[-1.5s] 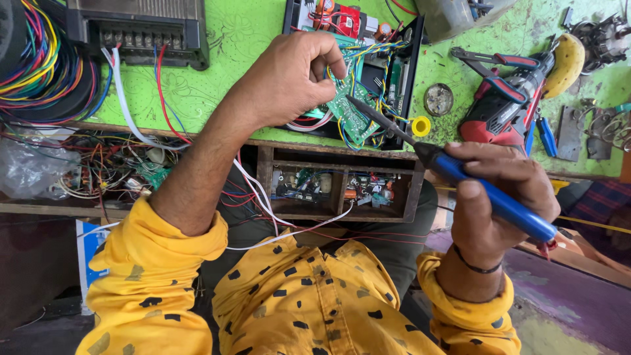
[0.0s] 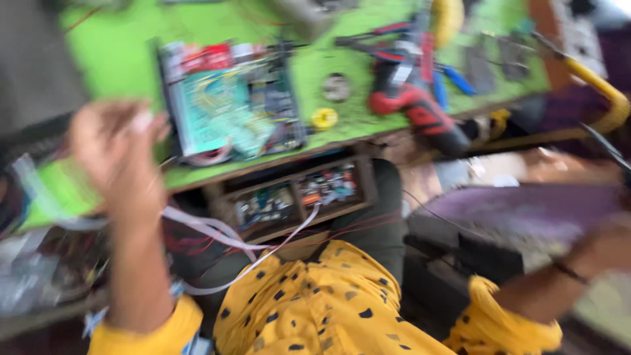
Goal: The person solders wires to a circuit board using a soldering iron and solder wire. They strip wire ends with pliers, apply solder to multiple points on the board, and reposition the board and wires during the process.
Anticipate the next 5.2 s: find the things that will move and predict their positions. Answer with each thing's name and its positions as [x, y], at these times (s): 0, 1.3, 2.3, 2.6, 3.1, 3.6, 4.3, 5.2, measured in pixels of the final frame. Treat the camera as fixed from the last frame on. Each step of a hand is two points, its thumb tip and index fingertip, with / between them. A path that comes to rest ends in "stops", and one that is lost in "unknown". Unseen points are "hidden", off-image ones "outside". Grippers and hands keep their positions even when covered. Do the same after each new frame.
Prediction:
blue-handled soldering iron: [619, 161] [548, 88] stops
small green circuit board with yellow and blue wires: [252, 136] [247, 109] [234, 77] [249, 81] [270, 79] [245, 63] [236, 77] [236, 94]
left hand: [141, 111]/[127, 107] [240, 106]/[219, 109] [258, 71]/[227, 51] [274, 77]/[254, 61] [293, 90]/[261, 57] [248, 71]/[254, 54] [264, 96]/[252, 75] [244, 88]/[233, 58]
right hand: outside [267, 144]/[280, 92] [318, 90]/[316, 74] [314, 58]/[312, 46] [304, 86]/[290, 68] [279, 108]/[271, 73] [259, 71]/[250, 50] [279, 103]/[276, 60]

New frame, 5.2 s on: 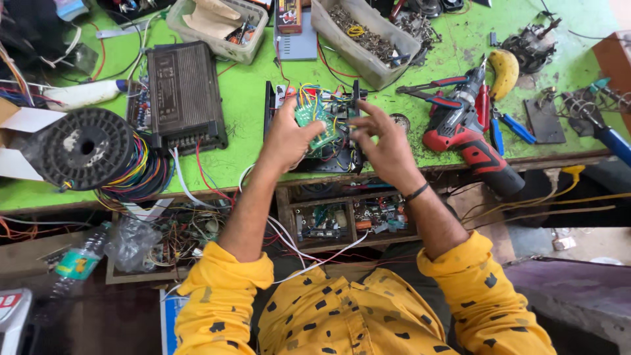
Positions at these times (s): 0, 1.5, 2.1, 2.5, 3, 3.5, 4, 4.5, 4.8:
small green circuit board with yellow and blue wires: [317, 128] [328, 137] [350, 132] [349, 140] [347, 151] [341, 147] [338, 143] [323, 152] [323, 152]
left hand: [324, 125]/[320, 103] [344, 110]/[346, 109] [346, 72]/[364, 93] [347, 79]/[358, 101] [333, 118]/[348, 118] [333, 101]/[346, 93] [314, 105]/[309, 90] [252, 166]/[253, 152] [305, 208]/[305, 195]
right hand: [350, 139]/[352, 106] [343, 115]/[336, 101] [339, 157]/[354, 131] [344, 163]/[355, 130] [345, 177]/[351, 151] [339, 172]/[352, 143] [351, 160]/[342, 131] [393, 161]/[394, 152] [372, 174]/[376, 157]

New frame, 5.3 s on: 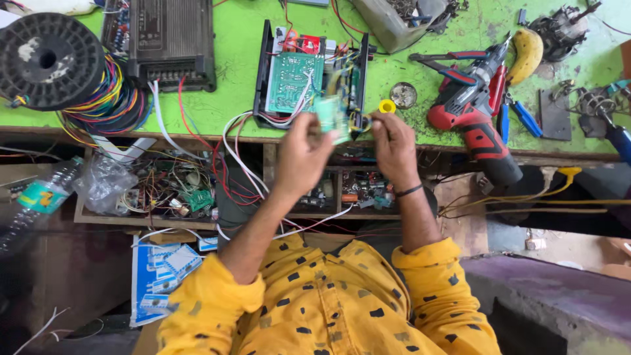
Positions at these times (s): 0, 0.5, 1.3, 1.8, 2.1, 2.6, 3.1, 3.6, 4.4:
small green circuit board with yellow and blue wires: [333, 119] [320, 116] stops
left hand: [333, 131]/[324, 124] [289, 73]/[279, 72] [255, 62]/[260, 71] [260, 79]/[262, 88] [257, 81]/[262, 89] [257, 79]/[261, 86] [265, 60]/[271, 60] [263, 60]/[266, 65] [260, 65]/[261, 77]
right hand: [372, 120]/[371, 116] [396, 101]/[399, 98] [373, 90]/[381, 86] [413, 68]/[422, 64] [358, 105]/[364, 103] [416, 65]/[421, 63] [385, 132]/[384, 127] [367, 127]/[366, 117] [375, 115]/[369, 96]

